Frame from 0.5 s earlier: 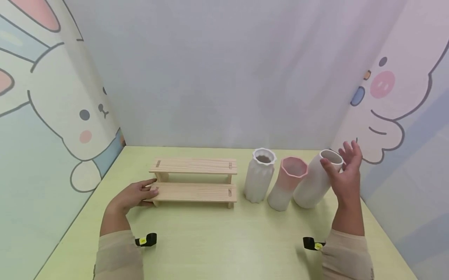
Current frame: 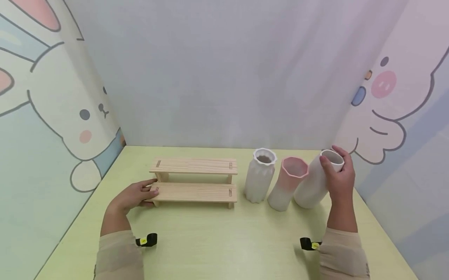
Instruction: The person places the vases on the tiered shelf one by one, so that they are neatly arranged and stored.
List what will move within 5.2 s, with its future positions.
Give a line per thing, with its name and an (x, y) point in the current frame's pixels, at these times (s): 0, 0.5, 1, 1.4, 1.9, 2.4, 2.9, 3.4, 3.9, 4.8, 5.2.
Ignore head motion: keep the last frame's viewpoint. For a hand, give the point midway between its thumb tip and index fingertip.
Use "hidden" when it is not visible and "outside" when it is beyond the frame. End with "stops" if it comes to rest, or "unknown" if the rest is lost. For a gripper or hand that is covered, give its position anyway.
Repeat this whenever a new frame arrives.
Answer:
tall smooth white vase: (316, 180) (316, 182) (316, 182) (319, 183) (329, 181) (338, 187) (338, 194) (320, 198) (297, 200) (260, 204) (246, 198)
right hand: (332, 152) (332, 154) (332, 154) (337, 154) (347, 154) (360, 155) (358, 158) (336, 162) (311, 166) (272, 170) (254, 167)

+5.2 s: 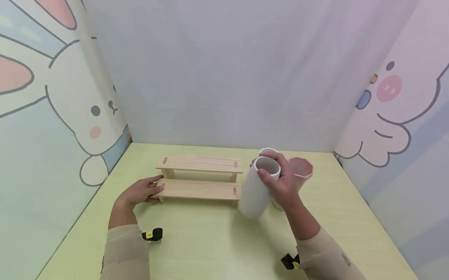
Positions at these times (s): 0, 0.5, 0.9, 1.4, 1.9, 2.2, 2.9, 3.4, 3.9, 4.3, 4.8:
tall smooth white vase: (257, 188) (250, 177) (239, 169) (228, 165) (223, 164) (220, 163) (204, 163) (191, 162) (181, 163) (174, 164) (173, 163)
right hand: (261, 164) (253, 149) (242, 139) (228, 137) (222, 136) (217, 135) (197, 134) (182, 134) (169, 134) (162, 135) (159, 135)

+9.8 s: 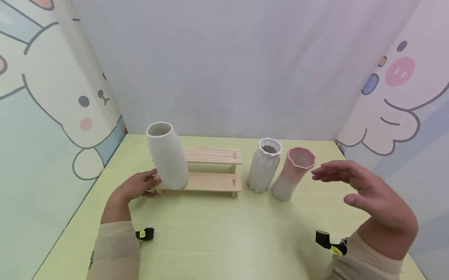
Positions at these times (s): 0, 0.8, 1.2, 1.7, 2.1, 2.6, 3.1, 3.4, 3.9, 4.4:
pink and white faceted vase: (292, 174) (292, 174) (292, 174) (292, 174) (291, 174) (291, 172) (292, 172) (292, 172) (298, 171) (319, 168)
right hand: (334, 183) (342, 152) (321, 152) (308, 154) (302, 156) (298, 156) (298, 156) (298, 156) (308, 150) (333, 145)

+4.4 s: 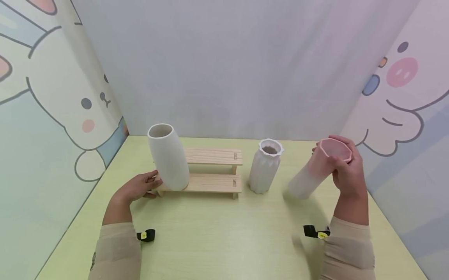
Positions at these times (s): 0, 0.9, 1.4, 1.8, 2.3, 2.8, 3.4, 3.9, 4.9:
pink and white faceted vase: (317, 169) (345, 163) (341, 166) (328, 169) (315, 171) (302, 173) (289, 174) (279, 174) (262, 170)
right hand: (334, 146) (374, 140) (371, 140) (356, 142) (337, 143) (318, 146) (302, 149) (289, 149) (270, 144)

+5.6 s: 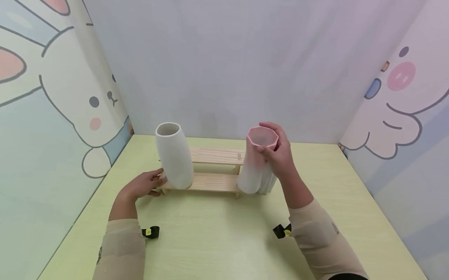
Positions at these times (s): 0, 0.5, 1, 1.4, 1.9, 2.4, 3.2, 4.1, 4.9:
pink and white faceted vase: (255, 161) (246, 156) (241, 156) (236, 156) (232, 157) (229, 159) stops
right hand: (261, 134) (250, 131) (244, 130) (239, 129) (232, 132) (229, 135) (224, 138) stops

